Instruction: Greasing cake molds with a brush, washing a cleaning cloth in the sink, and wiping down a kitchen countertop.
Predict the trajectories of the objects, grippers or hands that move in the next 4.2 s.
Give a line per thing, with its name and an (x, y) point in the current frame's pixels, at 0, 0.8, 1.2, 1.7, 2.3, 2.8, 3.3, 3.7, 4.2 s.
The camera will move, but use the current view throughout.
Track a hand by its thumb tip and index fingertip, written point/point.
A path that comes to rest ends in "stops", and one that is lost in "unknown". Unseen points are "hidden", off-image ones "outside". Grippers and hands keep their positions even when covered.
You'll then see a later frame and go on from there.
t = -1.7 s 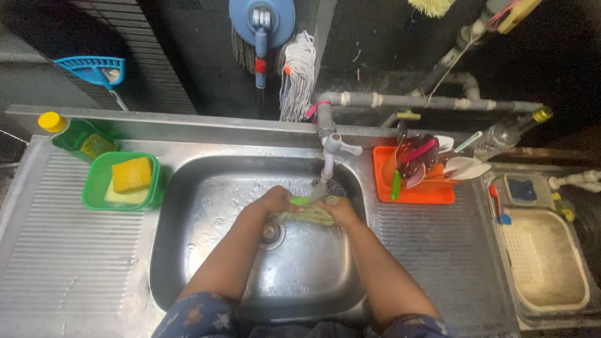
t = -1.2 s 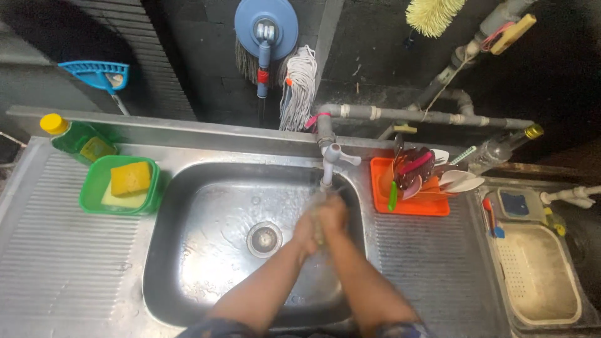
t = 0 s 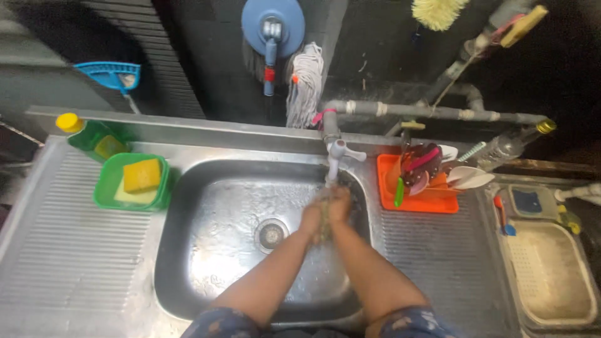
green cleaning cloth: (325, 222) (306, 206) (316, 192) (307, 191) (304, 221) (308, 221) (313, 222) (318, 223) (289, 231)
left hand: (320, 203)/(323, 200) (294, 188)/(291, 187) (297, 189)/(317, 189) (321, 200)/(323, 196) (318, 239)/(319, 230) (304, 224)/(301, 219) (302, 207)/(300, 204) (311, 215)/(310, 212) (294, 228)/(286, 214)
right hand: (306, 203)/(306, 199) (311, 202)/(312, 190) (321, 178)/(323, 173) (358, 192)/(353, 178) (332, 236)/(313, 220) (307, 215)/(306, 213) (297, 219)/(297, 218) (308, 234)/(308, 222) (301, 269)/(302, 258)

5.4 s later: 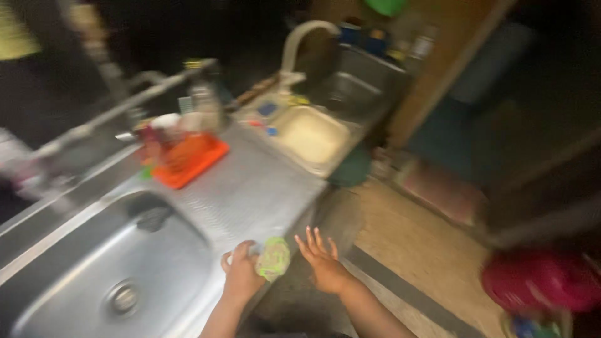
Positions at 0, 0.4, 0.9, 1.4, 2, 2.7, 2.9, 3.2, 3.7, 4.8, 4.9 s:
green cleaning cloth: (273, 258) (375, 275) (466, 276) outside outside outside outside outside outside outside outside
left hand: (269, 272)/(261, 255) (366, 284)/(369, 268) (458, 278)/(466, 270) outside outside outside outside outside unknown
right hand: (315, 274)/(299, 235) (427, 319)/(424, 287) outside outside outside outside outside outside outside unknown

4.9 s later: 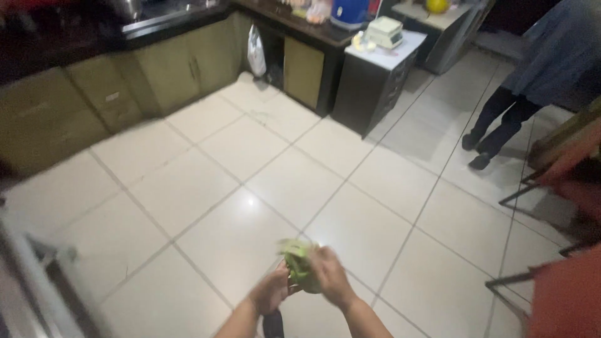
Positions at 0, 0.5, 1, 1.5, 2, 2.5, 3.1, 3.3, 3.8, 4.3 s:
green cleaning cloth: (300, 263) (354, 210) (315, 112) (293, 94) (291, 63) (287, 41) (259, 23) (261, 17) (267, 7) outside
left hand: (294, 280)/(307, 266) (311, 182)/(324, 189) (310, 91)/(318, 92) (289, 84)/(289, 88) (286, 52)/(285, 50) (277, 30)/(275, 29) (241, 13)/(243, 11) (238, 3)/(238, 4) outside outside
right hand: (311, 262)/(304, 252) (286, 143)/(284, 134) (323, 117)/(321, 115) (294, 80)/(292, 72) (296, 50)/(293, 47) (300, 22)/(300, 21) (280, 6)/(282, 2) (277, 2)/(281, 0) outside outside

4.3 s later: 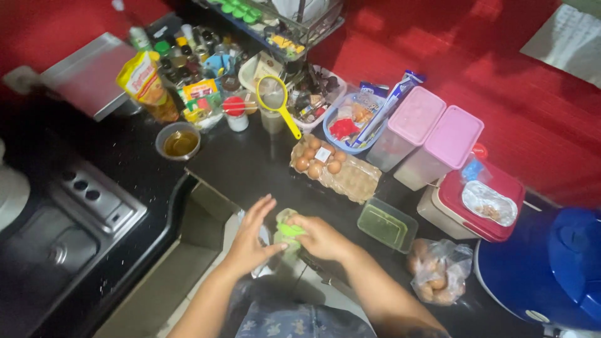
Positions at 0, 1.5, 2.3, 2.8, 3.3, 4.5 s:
green cleaning cloth: (289, 233) (246, 151) stops
clear plastic lid: hidden (311, 117) outside outside hidden hidden
plastic bag of eggs: (439, 270) (439, 270) (439, 270) (439, 270) (439, 270) (449, 257)
left hand: (283, 241)/(279, 212) (285, 131)/(293, 116) outside outside (294, 82)/(295, 67) (346, 228)/(352, 229)
right hand: (296, 237)/(287, 224) (300, 163)/(301, 159) (269, 111)/(269, 96) (300, 171)/(304, 157) (347, 197)/(358, 189) (486, 266)/(483, 261)

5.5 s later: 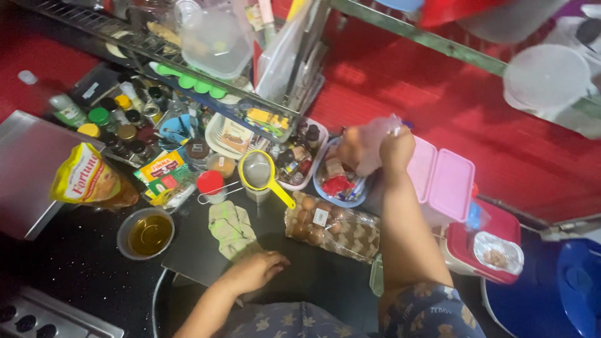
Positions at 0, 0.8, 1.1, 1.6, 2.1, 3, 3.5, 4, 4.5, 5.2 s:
green cleaning cloth: (232, 231) (224, 240) (207, 245) (245, 257) (228, 231) (201, 233) (209, 246) (227, 230) (211, 232) (273, 258)
plastic bag of eggs: (368, 146) (355, 162) stops
small jar with red lid: (212, 186) (212, 186) (212, 186) (210, 191) (206, 195) (197, 254) (182, 257) (167, 260) (166, 254) (222, 215)
left hand: (281, 271)/(286, 264) (234, 252)/(222, 228) (223, 255)/(211, 231) (224, 215)/(197, 198) (223, 203)/(204, 186) (223, 263)/(219, 243) (224, 258)/(210, 235) (192, 269)/(165, 246) (191, 264)/(165, 240) (239, 222)/(218, 203)
right hand: (393, 128)/(392, 131) (340, 186)/(361, 167) (285, 242)/(282, 234) (237, 292)/(238, 258) (219, 249)/(225, 225) (219, 261)/(210, 243) (239, 264)/(231, 266) (219, 255)/(219, 226) (208, 258)/(202, 242) (253, 287)/(260, 257)

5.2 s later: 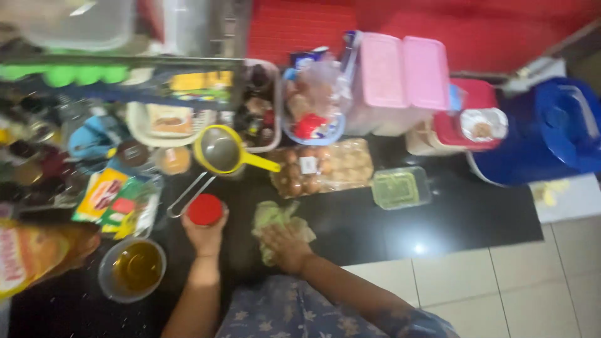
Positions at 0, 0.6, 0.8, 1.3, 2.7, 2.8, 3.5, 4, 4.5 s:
green cleaning cloth: (281, 228) (419, 231) (469, 224) (495, 206) (386, 170) (387, 186) (525, 218) (460, 217) (514, 202)
small jar with red lid: (206, 212) (199, 202) stops
clear rectangular container with oil: (401, 188) (401, 188) (401, 188) (398, 183) (378, 234) (379, 231) (407, 207) (413, 183) (404, 173)
left hand: (227, 209)/(193, 201) (290, 227)/(281, 221) (349, 210)/(346, 200) (360, 193)/(353, 186) (335, 254)/(331, 244) (336, 251)/(332, 242) (357, 219)/(357, 210) (367, 194)/(367, 186) (362, 184)/(360, 177)
right hand: (274, 260)/(266, 231) (404, 253)/(402, 230) (450, 235)/(455, 217) (472, 202)/(488, 192) (378, 189)/(368, 174) (381, 207)/(370, 192) (502, 213)/(514, 202) (455, 230)/(451, 215) (495, 196)/(510, 187)

